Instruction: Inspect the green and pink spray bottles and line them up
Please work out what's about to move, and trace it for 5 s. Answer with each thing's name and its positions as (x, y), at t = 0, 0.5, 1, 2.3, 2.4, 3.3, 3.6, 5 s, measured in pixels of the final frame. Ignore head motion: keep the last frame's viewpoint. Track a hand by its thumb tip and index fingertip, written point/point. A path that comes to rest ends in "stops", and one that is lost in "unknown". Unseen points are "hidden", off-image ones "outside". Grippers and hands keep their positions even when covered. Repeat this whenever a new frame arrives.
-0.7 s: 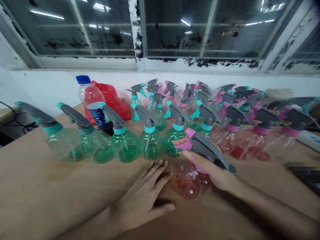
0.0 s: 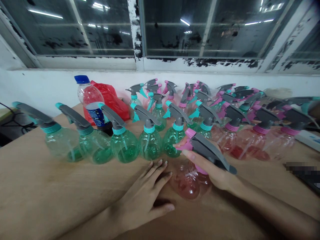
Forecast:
pink spray bottle with gray head: (196, 168) (196, 169) (196, 170) outside outside (311, 139) stops
green spray bottle with gray head: (58, 137) (58, 137) (58, 137) (58, 137) (58, 137) (58, 137) (58, 137) (73, 139)
left hand: (173, 210)/(172, 174) (174, 208)/(173, 174) (172, 205)/(172, 173) (271, 205)/(278, 186) (269, 203)/(280, 185) (297, 191)/(305, 175) (278, 191)/(286, 181) (83, 151)/(66, 136)
right hand: (185, 153)/(185, 155) (184, 157)/(179, 143) (189, 172)/(188, 152) outside outside outside (289, 172)/(280, 170) (87, 181)/(88, 154)

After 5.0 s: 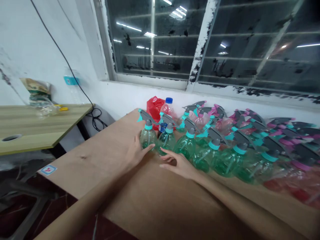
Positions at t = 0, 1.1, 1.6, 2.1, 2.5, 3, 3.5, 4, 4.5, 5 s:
green spray bottle with gray head: (148, 134) (152, 153) (249, 198) (296, 216) (299, 213) (294, 210) (294, 209) (290, 205) (287, 204) (287, 205)
left hand: (152, 144)/(142, 131) (159, 164)/(146, 146) outside/(232, 185) outside/(251, 186) (258, 239)/(245, 184) (246, 224)/(243, 185) (245, 223)/(238, 187) (247, 223)/(240, 185) (246, 223)/(240, 185) (247, 223)/(237, 186)
right hand: (162, 168)/(160, 148) (199, 187)/(193, 169) (260, 192)/(249, 164) (296, 195)/(284, 184) (297, 192)/(292, 197) (290, 193)/(279, 180) (291, 195)/(279, 176) (291, 182)/(280, 184) (285, 185)/(275, 177) (285, 187)/(272, 177)

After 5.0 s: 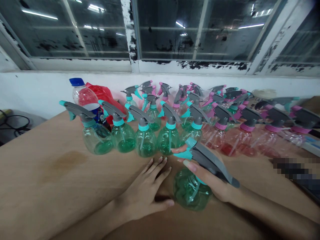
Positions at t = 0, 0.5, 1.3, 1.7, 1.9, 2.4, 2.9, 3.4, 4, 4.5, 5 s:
green spray bottle with gray head: (194, 179) (196, 179) (195, 178) (195, 178) (195, 179) (195, 178) (195, 178) (196, 179) (192, 182) (128, 194) (53, 170)
right hand: (185, 164)/(178, 157) (185, 163)/(183, 164) unknown

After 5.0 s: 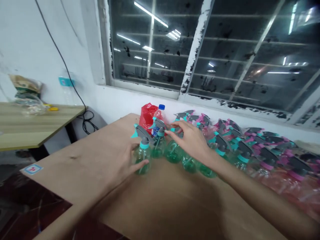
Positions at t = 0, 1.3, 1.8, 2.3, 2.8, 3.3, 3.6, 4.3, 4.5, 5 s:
green spray bottle with gray head: (143, 154) (138, 132) stops
green spray bottle with gray head: (158, 142) (178, 174) (237, 204) (252, 206) (255, 198) (251, 193) stops
left hand: (147, 159)/(141, 147) (169, 185)/(164, 163) (249, 236)/(235, 195) outside/(247, 191) (240, 230)/(231, 188) (234, 222)/(226, 189) (235, 221)/(225, 190) (235, 220)/(224, 190) (233, 218)/(225, 189) unknown
right hand: (168, 132)/(171, 127) (180, 154)/(185, 152) (270, 208)/(259, 184) (267, 188)/(257, 175) (257, 176)/(251, 175) (251, 175)/(244, 165) (251, 176)/(244, 164) unknown

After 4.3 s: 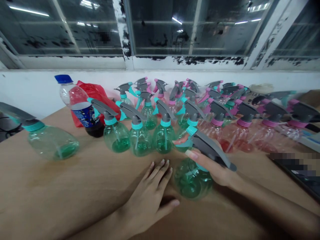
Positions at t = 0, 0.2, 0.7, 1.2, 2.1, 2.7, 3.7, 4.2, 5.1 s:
green spray bottle with gray head: (195, 168) (195, 168) (195, 169) (195, 169) (196, 168) (196, 168) (196, 169) (197, 169) (186, 186)

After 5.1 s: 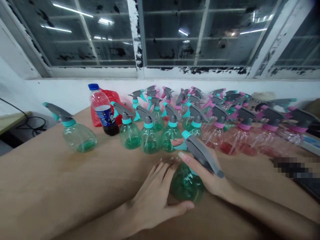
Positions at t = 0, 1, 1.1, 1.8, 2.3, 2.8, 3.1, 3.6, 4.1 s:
green spray bottle with gray head: (190, 172) (95, 159) (100, 152) (105, 136) (99, 137) (100, 133) stops
green spray bottle with gray head: (129, 129) (129, 129) (129, 129) (127, 134) (121, 144) (137, 169) (167, 177) (193, 172) (194, 171)
left hand: (192, 205)/(180, 163) (89, 168)/(81, 152) (95, 159)/(86, 146) (102, 142)/(90, 133) (96, 147)/(83, 135) (130, 197)/(123, 166) (168, 207)/(159, 171) (197, 197)/(189, 161) (188, 202)/(181, 159)
right hand: (180, 157)/(176, 146) (100, 138)/(104, 129) (105, 127)/(109, 119) (111, 115)/(121, 111) (99, 123)/(112, 118) (112, 149)/(122, 137) (151, 164)/(157, 149) (198, 175)/(190, 147) (186, 152)/(182, 147)

